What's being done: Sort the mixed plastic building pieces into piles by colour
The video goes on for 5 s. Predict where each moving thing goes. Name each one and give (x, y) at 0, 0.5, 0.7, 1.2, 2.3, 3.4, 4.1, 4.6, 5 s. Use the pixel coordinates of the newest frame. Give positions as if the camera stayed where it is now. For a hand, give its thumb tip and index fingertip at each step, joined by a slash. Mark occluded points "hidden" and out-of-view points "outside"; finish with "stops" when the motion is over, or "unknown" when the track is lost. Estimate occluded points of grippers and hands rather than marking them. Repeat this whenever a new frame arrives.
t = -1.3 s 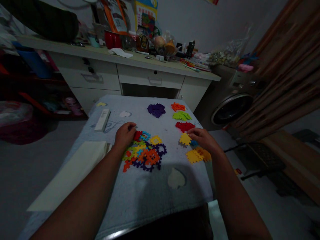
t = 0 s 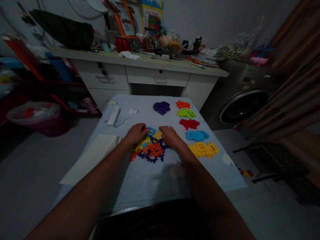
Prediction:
yellow square plastic piece: (158, 135) (163, 132) (165, 132) (165, 133) (166, 131) (207, 146) hidden hidden hidden
purple square plastic piece: (163, 143) (163, 143) (163, 143) (163, 143) (163, 143) (163, 143) (163, 143) (167, 144) (166, 123)
left hand: (149, 130)/(147, 129) (149, 158)/(145, 132) (152, 160)/(147, 134) (151, 154)/(148, 135) (149, 146)/(146, 134) (148, 146)/(146, 135) (148, 147)/(146, 135) (150, 156)/(148, 135) (150, 149)/(148, 134)
right hand: (164, 135)/(158, 130) (168, 132)/(165, 130) (169, 132)/(166, 131) (169, 139)/(165, 135) (166, 136)/(164, 126) (212, 154)/(203, 141) (200, 152)/(191, 138) (171, 149)/(164, 140) (166, 128)/(167, 123)

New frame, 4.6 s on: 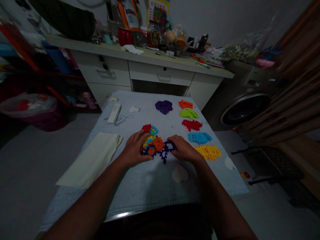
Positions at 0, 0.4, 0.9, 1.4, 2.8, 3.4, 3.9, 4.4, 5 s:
purple square plastic piece: (170, 145) (169, 124) (168, 111) hidden hidden hidden hidden hidden hidden
purple plastic piece: (164, 155) (164, 155) (164, 155) (164, 155) (161, 132) (163, 131) (165, 127) (166, 128) (169, 117)
left hand: (152, 157)/(150, 135) (152, 150)/(150, 135) (151, 146)/(149, 135) (151, 144)/(149, 135) (152, 149)/(149, 134) (159, 152)/(151, 131) (156, 138)/(154, 127) (157, 140)/(153, 127) (156, 137)/(152, 124)
right hand: (173, 151)/(166, 141) (168, 129)/(169, 123) (167, 113)/(170, 110) (165, 124)/(167, 118) (164, 131)/(160, 128) (164, 134)/(163, 127) (168, 129)/(167, 123) (167, 131)/(168, 124) (168, 114)/(170, 112)

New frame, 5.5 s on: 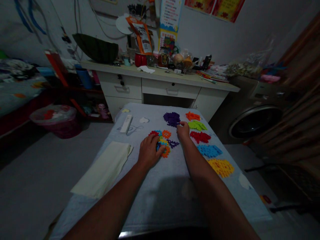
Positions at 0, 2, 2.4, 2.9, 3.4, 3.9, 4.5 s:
purple plastic piece: (173, 143) (173, 122) hidden hidden hidden hidden hidden
orange plastic piece: (166, 152) (166, 152) (166, 152) (163, 141) (164, 141) (165, 141) (206, 147)
left hand: (164, 146)/(161, 137) (162, 145)/(161, 138) (165, 152)/(161, 138) (164, 153)/(158, 136) (164, 153)/(159, 138) (165, 153)/(160, 138) (162, 149)/(159, 138)
right hand: (177, 126)/(177, 123) (174, 120)/(173, 119) (175, 125)/(174, 123) (162, 147)/(163, 140) (167, 147)/(165, 140) (166, 146)/(167, 139) (205, 151)/(204, 142)

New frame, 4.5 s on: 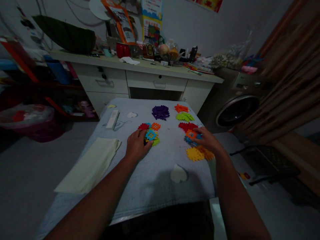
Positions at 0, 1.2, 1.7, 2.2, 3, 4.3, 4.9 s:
orange plastic piece: (191, 135) (185, 109) hidden hidden hidden hidden hidden
orange square plastic piece: (156, 127) (156, 127) (156, 127) (156, 127) (155, 126) (157, 125) (169, 125)
right hand: (192, 139)/(191, 131) (185, 111)/(187, 110) unknown

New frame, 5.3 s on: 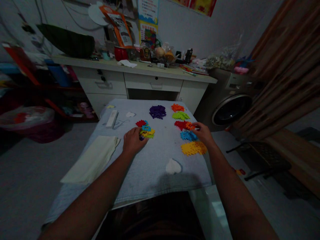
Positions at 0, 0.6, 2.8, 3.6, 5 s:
orange square plastic piece: (190, 126) (186, 111) hidden hidden hidden
right hand: (192, 130)/(191, 126) (184, 114)/(185, 114) unknown

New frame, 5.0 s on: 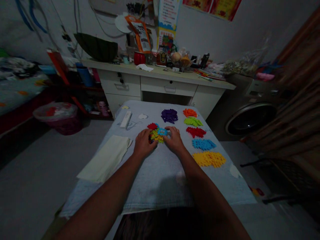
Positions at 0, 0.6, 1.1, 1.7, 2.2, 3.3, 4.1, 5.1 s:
blue square plastic piece: (163, 132) (204, 140) (205, 143) hidden hidden hidden hidden hidden
yellow plastic piece: (159, 138) (159, 138) (159, 138) (159, 138) (161, 135) (165, 135) (211, 151) hidden
right hand: (164, 136)/(164, 129) (205, 143)/(204, 137) (207, 146)/(205, 138) (169, 142)/(167, 135) (163, 140)/(164, 132) (166, 139)/(167, 130) (218, 156)/(210, 145) (163, 141)/(162, 131)

